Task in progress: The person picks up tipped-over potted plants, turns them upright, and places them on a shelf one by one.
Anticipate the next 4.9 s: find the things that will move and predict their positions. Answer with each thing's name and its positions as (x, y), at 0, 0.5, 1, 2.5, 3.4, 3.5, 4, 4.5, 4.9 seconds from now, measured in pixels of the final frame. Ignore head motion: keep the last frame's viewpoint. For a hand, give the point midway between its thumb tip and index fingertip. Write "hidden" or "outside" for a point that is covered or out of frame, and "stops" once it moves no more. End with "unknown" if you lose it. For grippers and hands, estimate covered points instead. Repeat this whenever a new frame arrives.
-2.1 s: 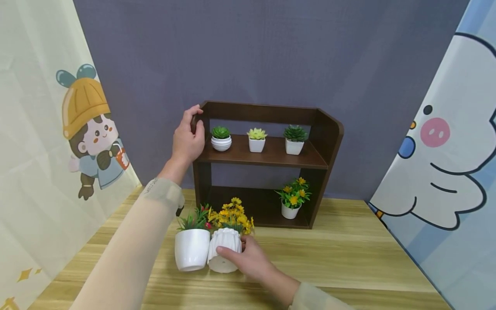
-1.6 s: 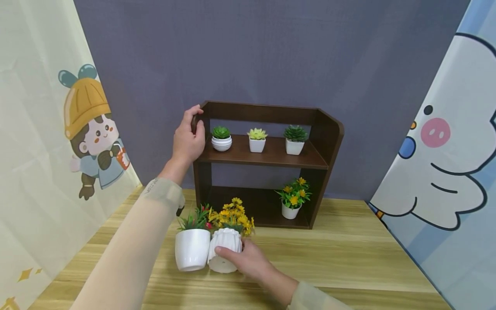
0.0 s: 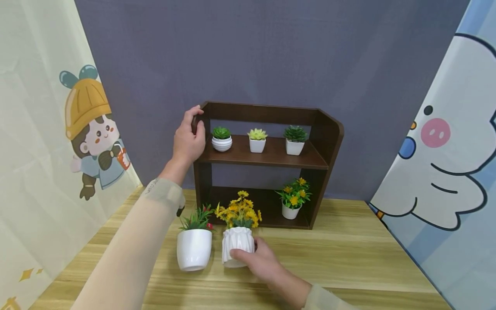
right hand: (241, 248) (247, 246) (249, 248) (252, 255) (252, 251) (253, 249) (253, 246) (257, 240) (258, 239)

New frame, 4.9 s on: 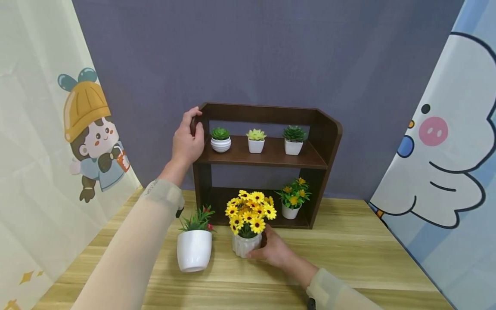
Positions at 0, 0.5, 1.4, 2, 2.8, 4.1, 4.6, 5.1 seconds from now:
yellow daisies in ribbed white pot: (247, 235) (248, 235) (248, 235) (247, 234) (249, 227) (252, 202) (255, 202) (257, 201)
right hand: (258, 239) (257, 247) (247, 241) (249, 242) (252, 236) (256, 210) (259, 210) (262, 209)

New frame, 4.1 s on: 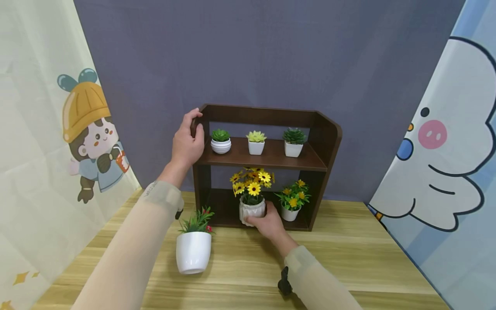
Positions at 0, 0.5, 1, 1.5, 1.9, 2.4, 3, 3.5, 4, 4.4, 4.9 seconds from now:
right hand: (255, 211) (259, 212) (262, 210) (263, 210) (263, 211) (265, 211) (264, 212) (268, 219) (267, 235) (255, 246) (235, 256)

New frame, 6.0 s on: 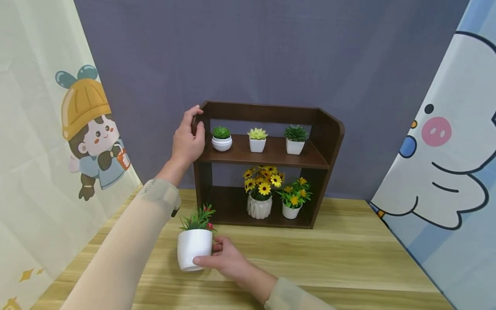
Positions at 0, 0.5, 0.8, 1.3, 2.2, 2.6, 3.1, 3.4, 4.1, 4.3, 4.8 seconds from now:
pink flowers in smooth white pot: (195, 241) (195, 241) (195, 241) (197, 243) (204, 244) (208, 245) stops
right hand: (204, 252) (198, 250) (197, 251) (198, 253) (209, 253) (214, 255) (215, 254) (215, 255) (218, 257) (221, 256) (214, 255)

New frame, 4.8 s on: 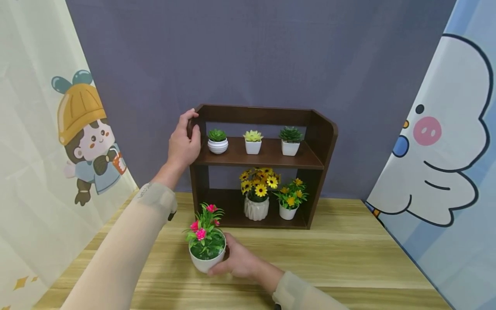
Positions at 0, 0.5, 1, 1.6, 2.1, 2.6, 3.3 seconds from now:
pink flowers in smooth white pot: (207, 247) (209, 242) (214, 230) (219, 218) (219, 212) (220, 208) (221, 203)
right hand: (212, 257) (214, 252) (219, 241) (223, 227) (223, 221) (224, 217) (224, 210)

